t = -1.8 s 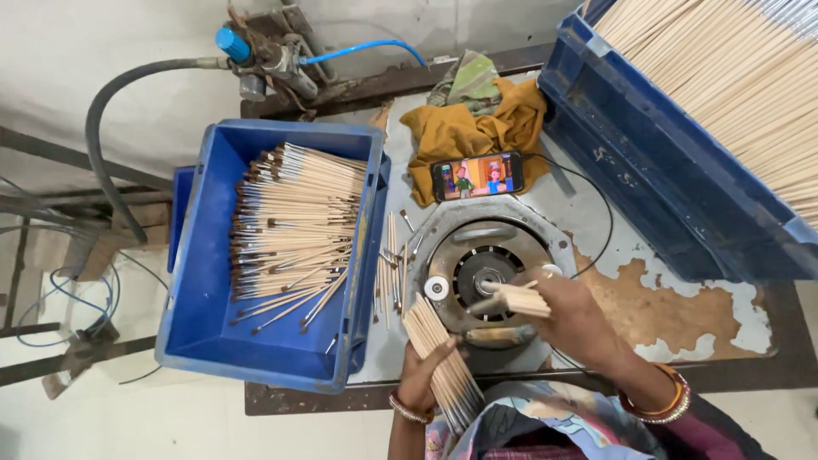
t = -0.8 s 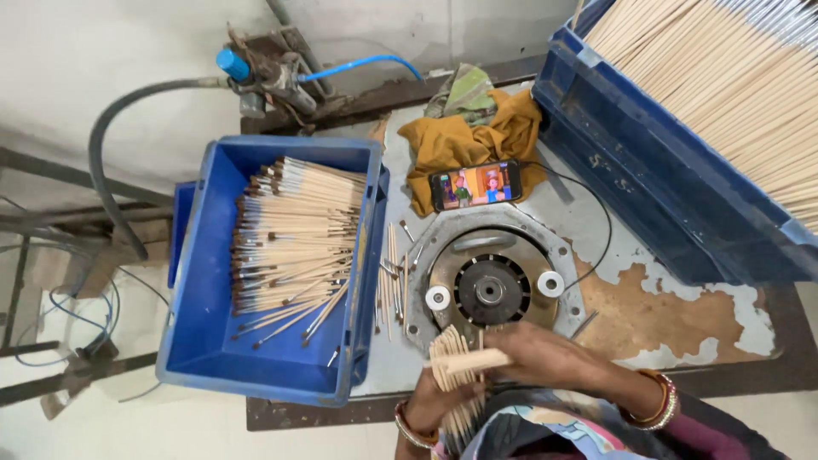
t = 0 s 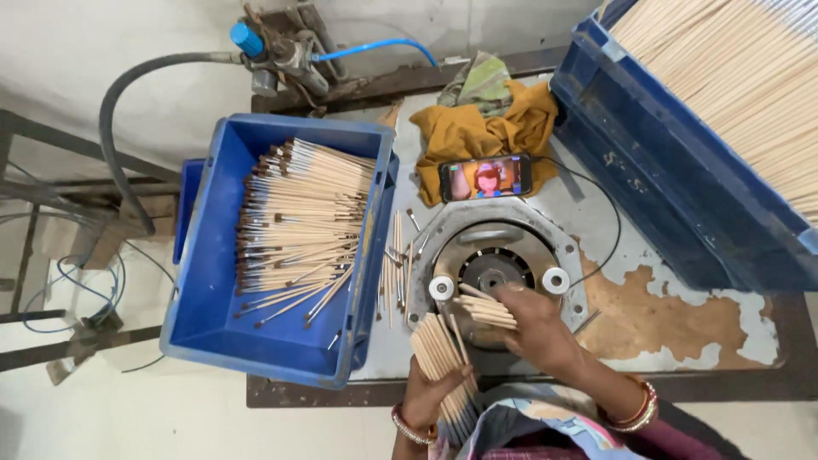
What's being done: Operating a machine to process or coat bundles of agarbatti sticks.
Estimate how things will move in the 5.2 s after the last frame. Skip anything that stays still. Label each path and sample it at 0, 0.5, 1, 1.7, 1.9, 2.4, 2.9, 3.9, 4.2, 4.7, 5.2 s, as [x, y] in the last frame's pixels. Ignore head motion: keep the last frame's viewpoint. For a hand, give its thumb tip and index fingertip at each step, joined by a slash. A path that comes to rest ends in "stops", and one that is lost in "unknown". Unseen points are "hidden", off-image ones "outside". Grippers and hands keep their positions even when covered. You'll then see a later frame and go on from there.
large bundle of wooden-handled brushes: [446, 374] [443, 373] [452, 387] [445, 368] [449, 367] [439, 369] [443, 371] [443, 372] [446, 371] [449, 366] [451, 357]
small bunch of wooden-handled brushes: [501, 313] [510, 293] [481, 351] [493, 313] [507, 327] [504, 293] [521, 293] [511, 292] [501, 297] [516, 288] [518, 291]
left hand: [466, 369]/[457, 347] [439, 350]/[438, 342] [475, 372]/[465, 340] [463, 362]/[457, 339] [470, 360]/[463, 333] [448, 354]/[448, 347] [450, 349]/[449, 339] [439, 350]/[439, 341] [460, 363]/[452, 343] [448, 346]/[452, 336] [465, 350]/[460, 339]
right hand: [494, 325]/[482, 295] [513, 295]/[501, 273] [491, 350]/[482, 336] [492, 319]/[483, 291] [505, 337]/[501, 319] [508, 301]/[495, 278] [522, 295]/[509, 278] [514, 294]/[502, 272] [505, 306]/[495, 281] [522, 290]/[508, 265] [505, 309]/[506, 291]

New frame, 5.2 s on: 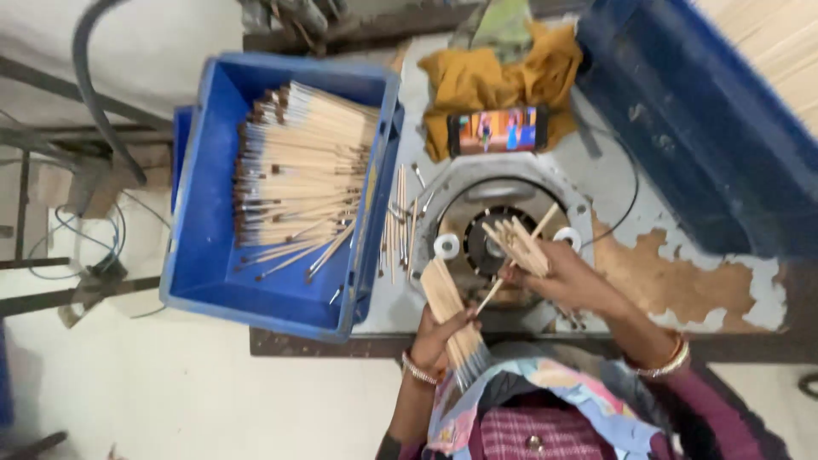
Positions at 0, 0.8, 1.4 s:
large bundle of wooden-handled brushes: [454, 319] [466, 318] [431, 314]
small bunch of wooden-handled brushes: [527, 256] [519, 261] [712, 139]
left hand: [469, 312]/[464, 301] [486, 317]/[476, 300] [447, 308]/[443, 296]
right hand: [512, 274]/[514, 255] [493, 274]/[497, 273] [739, 148]/[718, 121]

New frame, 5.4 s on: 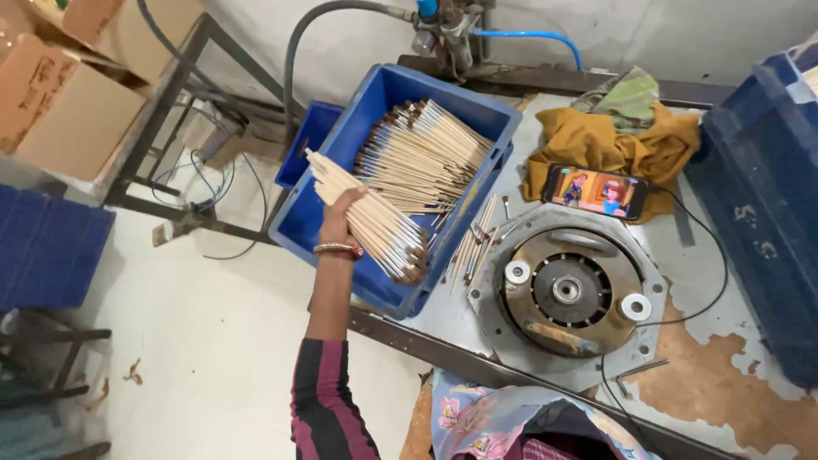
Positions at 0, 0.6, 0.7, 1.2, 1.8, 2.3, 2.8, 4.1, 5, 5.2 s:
large bundle of wooden-handled brushes: [371, 220] [498, 368] [496, 370] [488, 364] [476, 354] [479, 362] [472, 363] [467, 362] [471, 355] [492, 351]
small bunch of wooden-handled brushes: hidden hidden hidden [536, 338] [582, 286] [541, 326] [563, 289] [557, 290] [562, 286] [519, 333]
left hand: [367, 192]/[368, 191] [505, 339]/[510, 317] [504, 348]/[511, 318] [509, 352]/[502, 322] [484, 333]/[486, 316] [500, 349]/[494, 316] [483, 341]/[481, 324] [475, 335]/[473, 324] [481, 334]/[475, 317] [511, 342]/[510, 316]
right hand: [758, 297]/[756, 274] [482, 306]/[477, 283] [483, 321]/[476, 303] [545, 320]/[550, 317] [575, 297]/[575, 289] [552, 338]/[541, 316] [566, 297]/[564, 289] [568, 299]/[562, 281] [563, 300]/[555, 282] [541, 338]/[540, 319]

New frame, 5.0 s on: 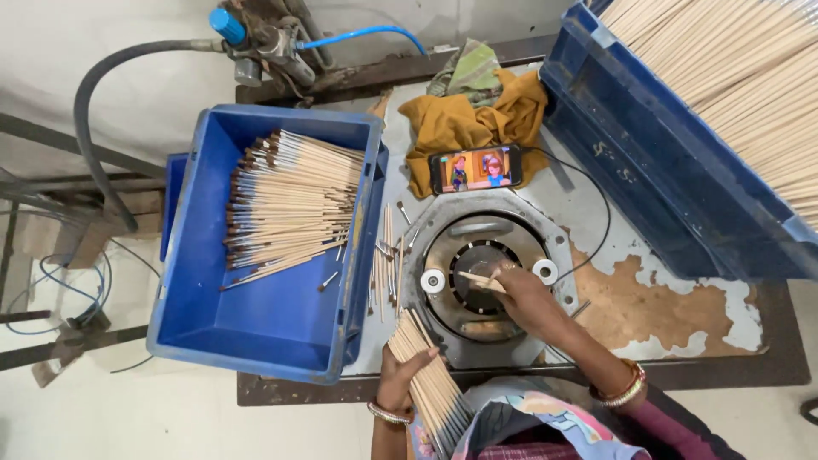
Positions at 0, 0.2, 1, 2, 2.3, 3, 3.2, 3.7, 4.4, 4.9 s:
large bundle of wooden-handled brushes: [428, 377] [444, 370] [446, 375] [441, 365] [431, 380] [437, 378] [433, 376] [442, 371] stops
small bunch of wooden-handled brushes: [489, 282] [463, 344] [459, 349] [509, 280] [485, 286] [489, 288] [486, 288] [503, 283] [491, 318] [487, 285]
left hand: [431, 353]/[422, 336] [459, 354]/[451, 329] [465, 361]/[452, 326] [456, 348]/[448, 327] [435, 358]/[428, 344] [433, 346]/[433, 338] [436, 353]/[429, 340] [451, 345]/[445, 333] [461, 350]/[452, 320] [445, 349]/[435, 331]
right hand: [494, 296]/[482, 281] [484, 341]/[478, 324] [482, 347]/[474, 323] [520, 306]/[513, 286] [508, 290]/[494, 268] [512, 293]/[498, 270] [506, 291]/[490, 273] [522, 298]/[509, 276] [494, 334]/[490, 315] [502, 293]/[491, 276]

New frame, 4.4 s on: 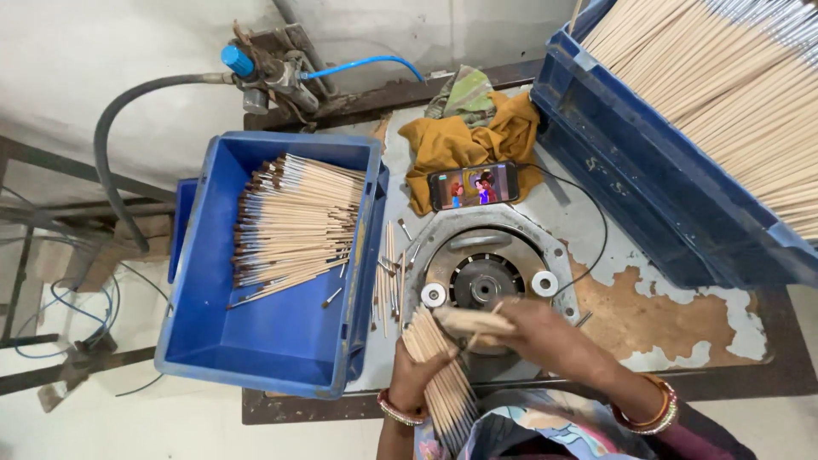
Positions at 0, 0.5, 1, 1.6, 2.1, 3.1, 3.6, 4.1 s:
small bunch of wooden-handled brushes: [486, 323] [481, 291] [488, 293] [476, 337] [483, 290] [474, 320] [486, 293] [470, 346]
left hand: [458, 357]/[448, 327] [443, 356]/[432, 338] [440, 346]/[439, 336] [464, 360]/[455, 333] [441, 361]/[435, 349] [454, 356]/[444, 338] [429, 349]/[430, 342] [467, 361]/[460, 335]
right hand: [490, 340]/[485, 321] [497, 299]/[486, 281] [510, 295]/[498, 274] [489, 346]/[475, 322] [497, 297]/[488, 284] [483, 324]/[475, 301] [506, 297]/[492, 276] [492, 354]/[479, 326]

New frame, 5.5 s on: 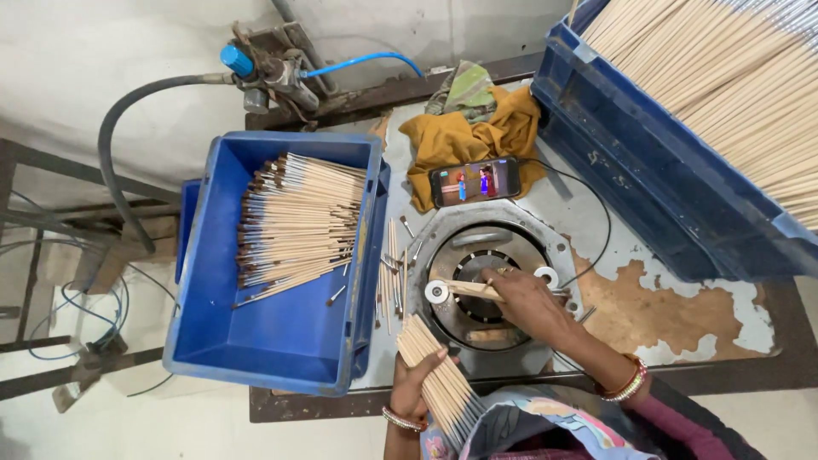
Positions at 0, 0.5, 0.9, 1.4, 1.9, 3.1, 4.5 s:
large bundle of wooden-handled brushes: [438, 379] [446, 385] [446, 381] [445, 381] [454, 381] [450, 379] [454, 372]
small bunch of wooden-handled brushes: [488, 291] [507, 299] [489, 300] [501, 295] [470, 346] [505, 295] [516, 304]
left hand: [440, 355]/[438, 347] [445, 351]/[439, 340] [450, 353]/[442, 338] [443, 351]/[441, 341] [468, 360]/[459, 338] [457, 359]/[446, 344] [460, 356]/[450, 336]
right hand: [496, 300]/[485, 284] [516, 301]/[502, 279] [503, 308]/[486, 280] [514, 299]/[503, 278] [485, 347]/[478, 325] [513, 296]/[498, 275] [487, 311]/[496, 308]

